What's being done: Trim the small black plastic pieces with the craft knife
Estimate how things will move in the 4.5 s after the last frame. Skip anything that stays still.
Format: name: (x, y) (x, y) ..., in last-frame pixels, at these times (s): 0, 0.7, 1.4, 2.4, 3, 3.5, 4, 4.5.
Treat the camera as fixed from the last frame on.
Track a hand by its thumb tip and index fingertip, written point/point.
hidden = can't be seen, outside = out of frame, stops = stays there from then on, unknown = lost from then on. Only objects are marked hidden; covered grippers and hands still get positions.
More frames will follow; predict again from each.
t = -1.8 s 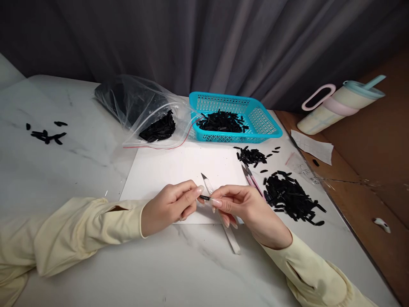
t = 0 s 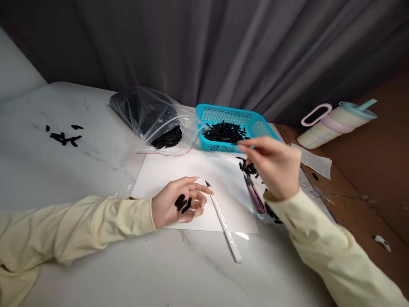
small black plastic piece: hidden (211, 201) (218, 202) (212, 210) (211, 209) (237, 123) hidden hidden
small black plastic piece: hidden hidden hidden hidden hidden (194, 203) (194, 204) (215, 209)
handful of black plastic pieces: (183, 204) (185, 207) hidden (186, 216) (185, 214) (184, 209) (184, 209) (182, 214)
left hand: (200, 179)/(211, 192) (209, 183)/(218, 205) (215, 196)/(202, 222) (212, 201)/(197, 224) (208, 204)/(202, 217) (202, 177)/(215, 207) (199, 173)/(212, 198) (214, 202)/(211, 224)
right hand: (242, 145)/(239, 144) (210, 200)/(211, 205) (220, 206)/(225, 209) (218, 205)/(217, 205) (218, 208)/(222, 198) (245, 124)/(248, 118) (197, 208)/(182, 198) (211, 212)/(212, 213)

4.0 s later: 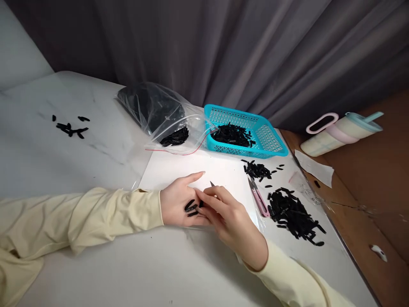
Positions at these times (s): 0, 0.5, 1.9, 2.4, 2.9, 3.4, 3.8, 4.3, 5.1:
small black plastic piece: (201, 204) (223, 210) (220, 208) (222, 210) (221, 210) hidden hidden hidden hidden
left hand: (207, 173)/(220, 199) (223, 202)/(218, 225) (214, 202)/(212, 220) (220, 211)/(211, 220) (220, 216)/(210, 215) (206, 174)/(220, 192) (207, 173)/(210, 194) (215, 181)/(224, 204) (221, 198)/(214, 219)
right hand: (205, 208)/(190, 197) (220, 213)/(221, 213) (229, 211)/(223, 213) (227, 211)/(234, 195) (227, 217)/(243, 197) (248, 127)/(248, 118) (197, 210)/(196, 214) (211, 203)/(212, 210) (226, 206)/(229, 216)

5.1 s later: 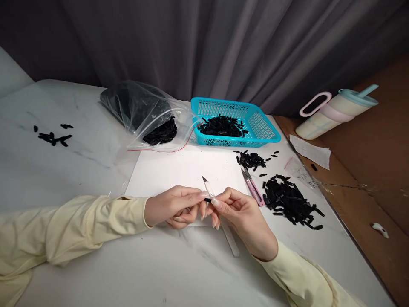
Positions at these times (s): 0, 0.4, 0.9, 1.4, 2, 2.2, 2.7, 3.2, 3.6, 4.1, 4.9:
white-handled craft knife: (220, 217) (220, 217) (220, 217) (220, 217) (220, 217) (224, 214) (248, 179) (247, 167) (255, 173) (287, 181) (285, 198)
left hand: (208, 191)/(202, 214) (208, 193)/(201, 214) (206, 195)/(205, 215) (207, 196)/(205, 214) (205, 190)/(203, 207) (204, 190)/(202, 206) (204, 193)/(199, 209) (204, 190)/(199, 212) (207, 193)/(196, 213) stops
right hand: (212, 199)/(217, 209) (216, 195)/(216, 210) (215, 200)/(216, 207) (215, 200)/(214, 207) (224, 187)/(222, 183) (221, 203)/(208, 184) (247, 176)/(248, 175) (222, 183)/(224, 190) (222, 188)/(221, 189) (224, 197)/(233, 205) (218, 198)/(224, 209)

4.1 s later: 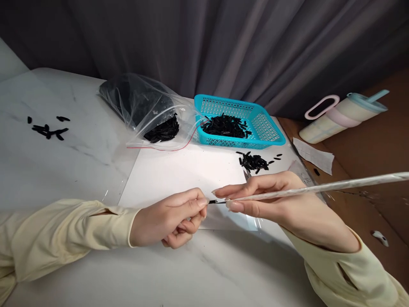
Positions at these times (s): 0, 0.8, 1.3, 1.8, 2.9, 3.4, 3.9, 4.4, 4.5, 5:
white-handled craft knife: (300, 190) (296, 207) (276, 247) (292, 231) (297, 210) (292, 196) (300, 197) (300, 209) (300, 214) (300, 199)
small black plastic piece: (213, 202) (211, 201) (208, 199) (208, 197) (206, 191) (206, 190) (206, 189) (205, 188) (205, 189) (209, 186)
left hand: (207, 199)/(198, 217) (206, 197)/(196, 218) (206, 194)/(196, 212) (206, 192)/(196, 210) (202, 187)/(194, 207) (202, 192)/(196, 210) (203, 194)/(196, 209) (201, 193)/(191, 211) (201, 196)/(191, 211) (205, 190)/(199, 205)
right hand: (230, 203)/(239, 212) (223, 204)/(228, 215) (222, 211)/(210, 209) (219, 203)/(226, 219) (226, 195)/(227, 206) (223, 193)/(224, 204) (226, 192)/(229, 205) (221, 196)/(227, 209) (220, 198)/(223, 211) (224, 187)/(223, 197)

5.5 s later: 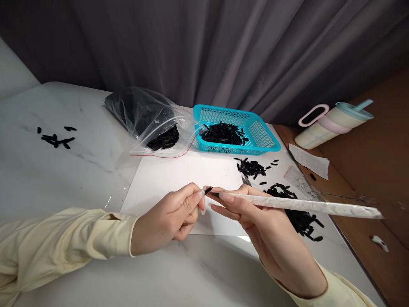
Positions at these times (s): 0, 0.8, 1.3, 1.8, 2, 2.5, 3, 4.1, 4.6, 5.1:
white-handled craft knife: (295, 204) (241, 226) (225, 219) stops
small black plastic piece: hidden hidden (208, 176) (210, 214) (213, 217) (225, 214) (221, 211) (222, 207) (223, 206) (230, 195)
small black plastic piece: hidden hidden (205, 175) (205, 213) (201, 213) hidden hidden hidden hidden (190, 208)
left hand: (202, 190)/(200, 211) (236, 135)/(236, 138) (226, 158)/(242, 168) (220, 179)/(243, 199) (219, 184)/(237, 203) (227, 207)/(216, 219) (222, 197)/(208, 212) (221, 197)/(210, 213) (221, 196)/(216, 209) (211, 180)/(217, 204)
right hand: (226, 193)/(233, 210) (226, 196)/(216, 189) (246, 202)/(238, 192) (208, 223)/(211, 211) (213, 220)/(214, 212) (220, 216)/(232, 217) (227, 216)/(221, 220) (225, 215)/(221, 212) (230, 211)/(223, 209) (235, 201)/(233, 195)

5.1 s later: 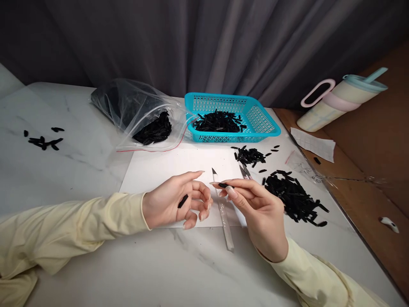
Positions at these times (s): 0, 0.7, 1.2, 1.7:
small black plastic piece: (183, 201) (189, 207) (215, 209) (215, 205)
left hand: (204, 171)/(211, 195) (198, 159)/(222, 184) (219, 180)/(221, 208) (216, 193)/(205, 213)
right hand: (228, 191)/(226, 185) (212, 192)/(199, 193) (220, 207)/(216, 213) (224, 204)/(219, 212)

